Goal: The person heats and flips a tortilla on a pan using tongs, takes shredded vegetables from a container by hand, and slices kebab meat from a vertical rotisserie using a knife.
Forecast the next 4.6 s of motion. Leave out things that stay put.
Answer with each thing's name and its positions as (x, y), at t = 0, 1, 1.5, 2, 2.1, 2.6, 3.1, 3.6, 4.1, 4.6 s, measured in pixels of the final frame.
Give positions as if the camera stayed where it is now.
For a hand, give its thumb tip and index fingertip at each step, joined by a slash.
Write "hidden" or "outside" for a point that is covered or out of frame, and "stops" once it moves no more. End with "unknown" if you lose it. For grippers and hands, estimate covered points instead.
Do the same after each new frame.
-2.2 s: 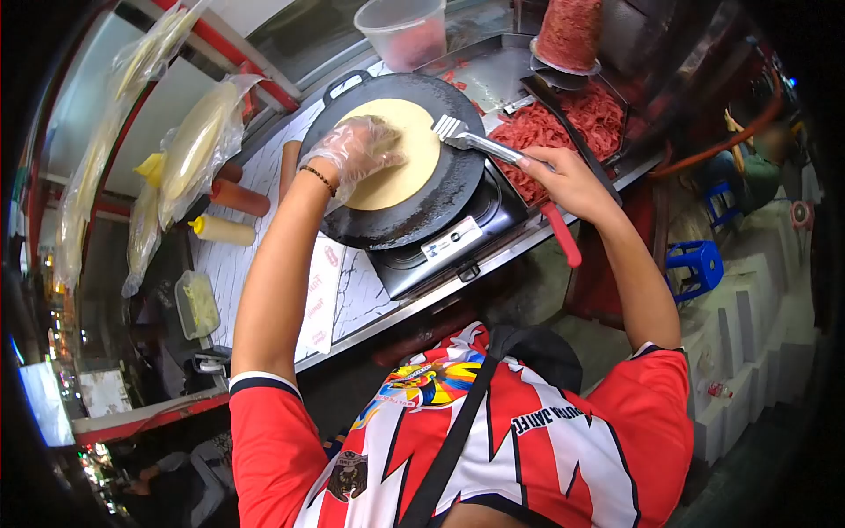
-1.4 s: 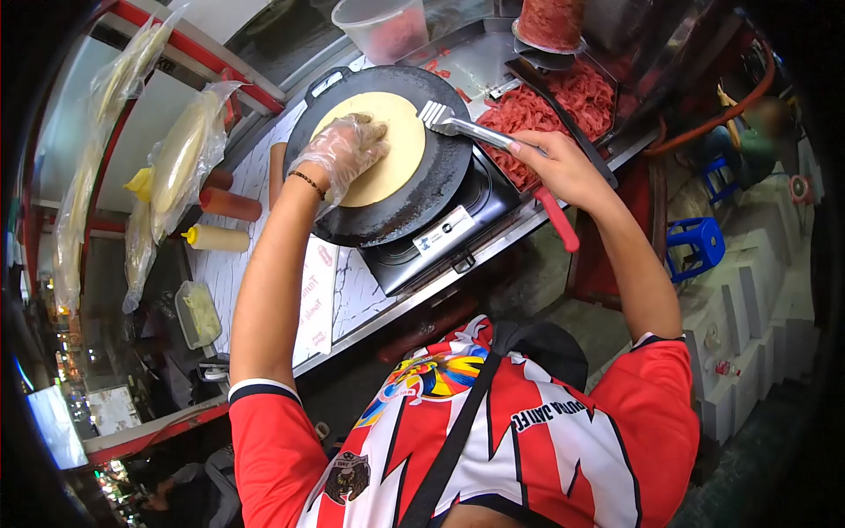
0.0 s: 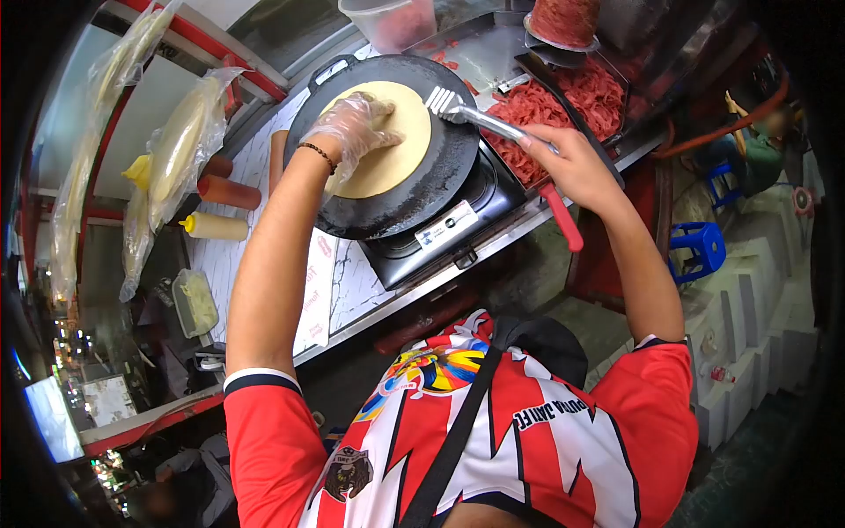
metal tongs: (483, 120) (446, 111) (397, 206) (383, 219) (382, 217) (360, 227) (352, 212) (375, 209) (409, 187) (413, 196)
round tortilla: (385, 148) (367, 138) (367, 138) (367, 138) (367, 138) (367, 138) (370, 131) (375, 128) (396, 135) (413, 124)
left hand: (401, 139)/(387, 107) (315, 122)/(311, 102) (279, 287)/(271, 277) (292, 285)/(283, 269) (288, 286)/(280, 270) (288, 288)/(281, 273) (290, 288)/(283, 273) (285, 275)/(282, 266) (342, 176)/(342, 165) (359, 118)/(353, 112)
right hand: (521, 142)/(516, 138) (471, 126)/(474, 103) (472, 226)/(429, 201) (445, 264)/(413, 232) (438, 270)/(408, 237) (405, 279)/(381, 248) (386, 258)/(368, 230) (403, 244)/(403, 219) (458, 218)/(447, 189) (470, 237)/(443, 205)

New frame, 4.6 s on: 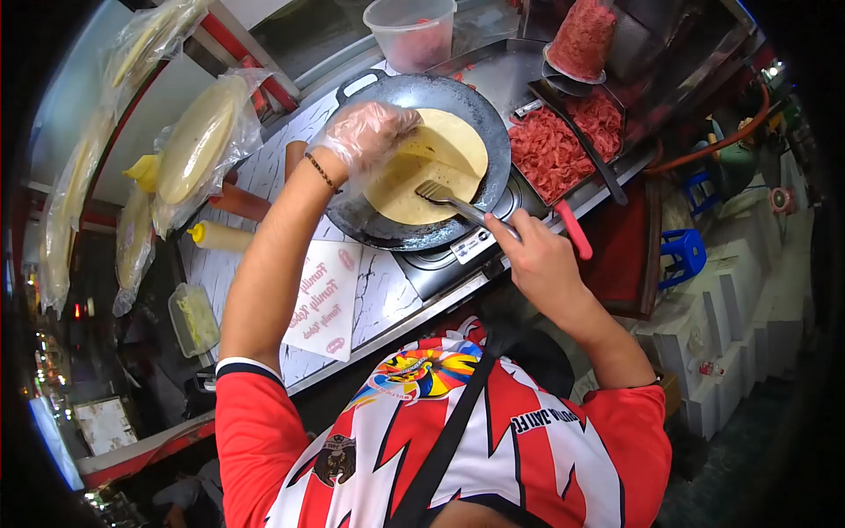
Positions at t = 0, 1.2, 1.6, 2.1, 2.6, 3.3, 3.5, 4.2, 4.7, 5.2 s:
metal tongs: (465, 209) (481, 172) (483, 183) (464, 175) (467, 178) (487, 194) (486, 192) (484, 197) (485, 199) (481, 187)
round tortilla: (438, 143) (438, 92) (438, 140) (418, 142) (423, 142) (425, 151) (426, 153) (425, 160) (421, 164) (400, 164)
left hand: (410, 132)/(404, 125) (413, 65)/(404, 59) (410, 137)/(412, 129) (359, 105)/(346, 111) (394, 101)/(381, 119) (413, 106)/(410, 102) (412, 120)/(409, 114) (424, 119)/(427, 112) (438, 130)/(444, 117) (387, 120)/(393, 113)
right hand: (516, 246)/(493, 218) (525, 213)/(506, 182) (530, 223)/(509, 192) (486, 198)/(473, 171) (491, 204)/(477, 173) (492, 216)/(484, 187) (493, 216)/(478, 184) (489, 218)/(484, 192) (488, 220)/(485, 194) (512, 232)/(505, 200)

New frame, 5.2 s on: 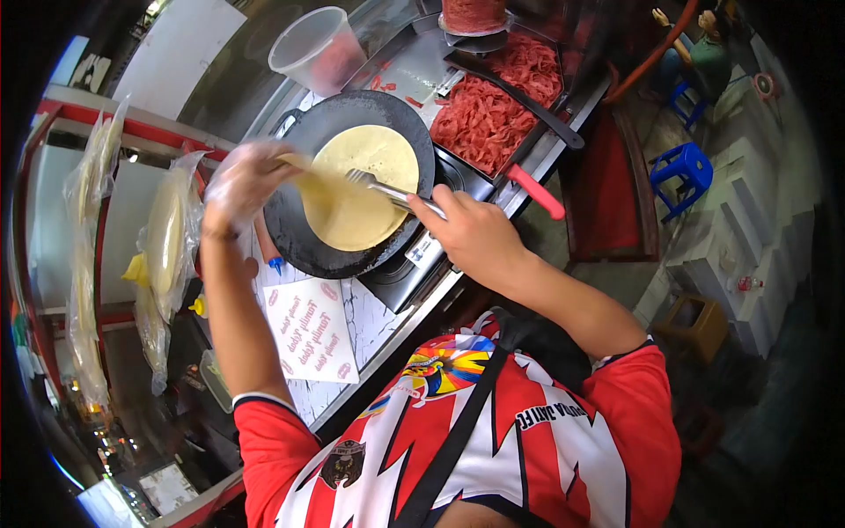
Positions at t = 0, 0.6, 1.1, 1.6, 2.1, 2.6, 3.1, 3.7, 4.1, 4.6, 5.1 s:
metal tongs: (393, 195) (383, 204) (404, 215) (405, 207) (427, 205) (433, 181) (392, 175) (434, 84) (410, 70) (480, 64) (515, 103)
round tortilla: (330, 195) (143, 224) (78, 288) (204, 368) (171, 231) (161, 232) stops
left hand: (290, 167)/(295, 157) (72, 235)/(77, 212) (52, 309)/(53, 316) (143, 329)/(144, 313) (149, 266)/(155, 271) (175, 273)/(159, 253) (176, 293)/(150, 285) (300, 316)/(284, 315) stops
right hand: (444, 228)/(422, 199) (440, 220)/(418, 194) (461, 236)/(444, 205) (461, 233)/(443, 202) (486, 235)/(469, 201) (496, 209)/(477, 175) (452, 189)/(433, 163) (461, 81)/(455, 78) (437, 72)/(434, 70) (523, 79)/(512, 61) (546, 116)/(542, 104)

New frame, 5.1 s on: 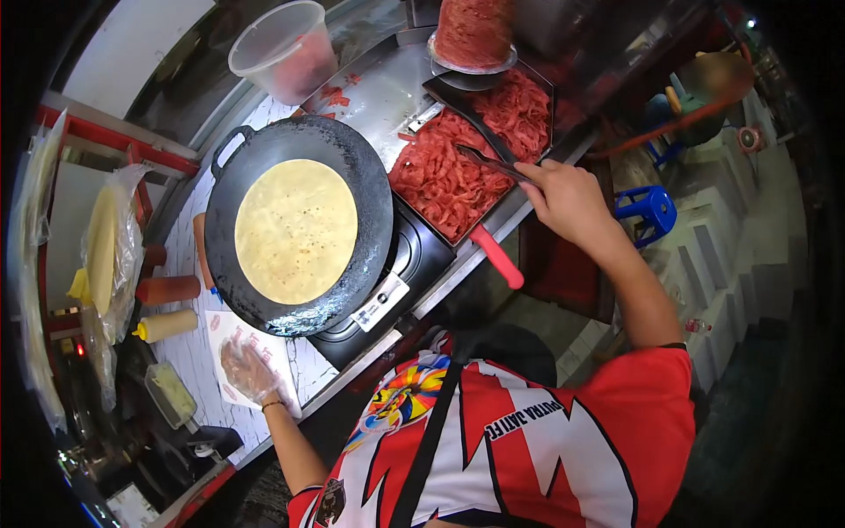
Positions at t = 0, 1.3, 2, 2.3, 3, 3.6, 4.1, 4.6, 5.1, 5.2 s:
metal tongs: (495, 164) (530, 128) (544, 140) (545, 137) (480, 125) (421, 116) (417, 113) (372, 102) (373, 81) (363, 79)
right hand: (527, 187)/(525, 169) (551, 147)/(554, 134) (567, 152)/(570, 137) (568, 151)/(572, 137) (512, 148)/(513, 126) (451, 104)/(454, 104) (444, 84)/(444, 86) (401, 94)/(403, 92) (400, 89)/(403, 84) (386, 88)/(387, 85)

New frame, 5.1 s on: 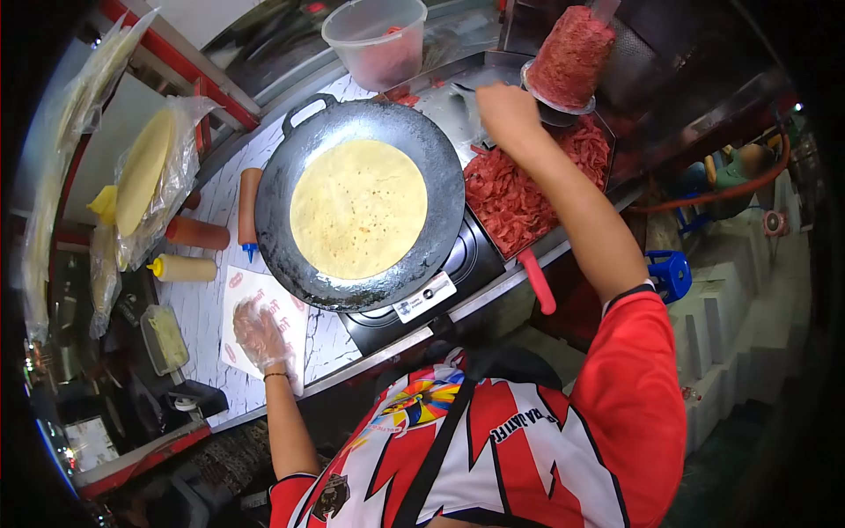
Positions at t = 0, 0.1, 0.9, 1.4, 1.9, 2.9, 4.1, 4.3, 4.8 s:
metal tongs: (465, 90) (455, 85) (459, 96) (445, 114) (484, 237) (386, 277) (434, 275) (391, 289) (431, 246)
left hand: (262, 311)/(249, 302) (262, 311)/(249, 302) (262, 311)/(249, 303) (262, 313)/(250, 303) (262, 314)/(245, 303) (263, 329)/(249, 315) (266, 334)/(254, 320) stops
right hand: (488, 105)/(490, 101) (474, 100)/(475, 97) (476, 107)/(486, 107) (490, 144)/(484, 118) (545, 257)/(529, 223) (403, 311)/(416, 283) (438, 305)/(458, 285) (412, 329)/(428, 308) (436, 284)/(456, 261)

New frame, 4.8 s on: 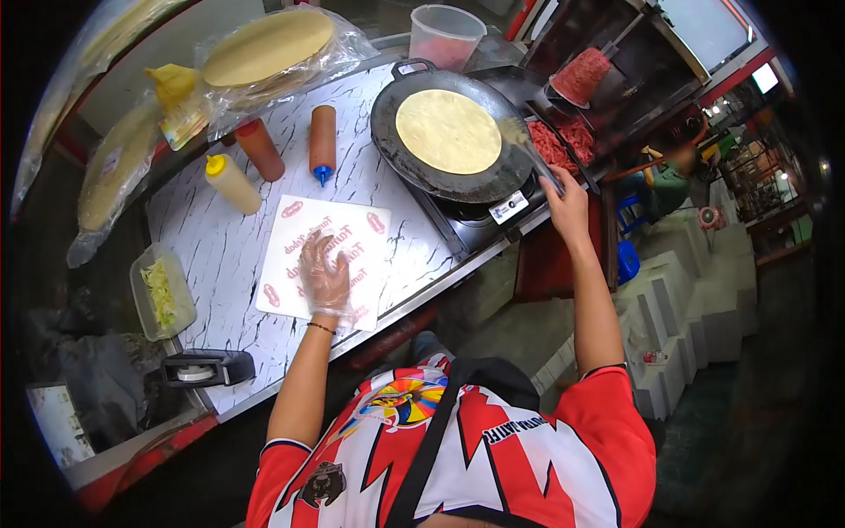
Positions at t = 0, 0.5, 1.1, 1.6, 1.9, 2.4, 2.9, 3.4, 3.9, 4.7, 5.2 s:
metal tongs: (535, 156) (546, 146) (540, 144) (551, 113) (526, 139) (497, 103) (475, 123) (425, 158) (335, 267) stops
shredded lettuce: (160, 293) (160, 293) (160, 293) (160, 293) (160, 293) (160, 293) (160, 293) (160, 293) (158, 271) (167, 292) (170, 293)
left hand: (342, 256)/(330, 238) (345, 257)/(334, 238) (348, 257)/(338, 239) (348, 254)/(336, 236) (348, 257)/(336, 240) (351, 253)/(339, 235) (354, 251)/(342, 235) (289, 259)/(274, 247) (175, 294)/(168, 276) (161, 288)/(158, 264) (157, 289)/(162, 266)
right hand: (540, 178)/(547, 168) (554, 167)/(561, 158) (560, 159)/(557, 153) (564, 134)/(565, 121) (556, 156)/(549, 140) (519, 118)/(513, 106) (504, 133)/(498, 119) (464, 186)/(458, 165) (372, 279)/(361, 259) unknown

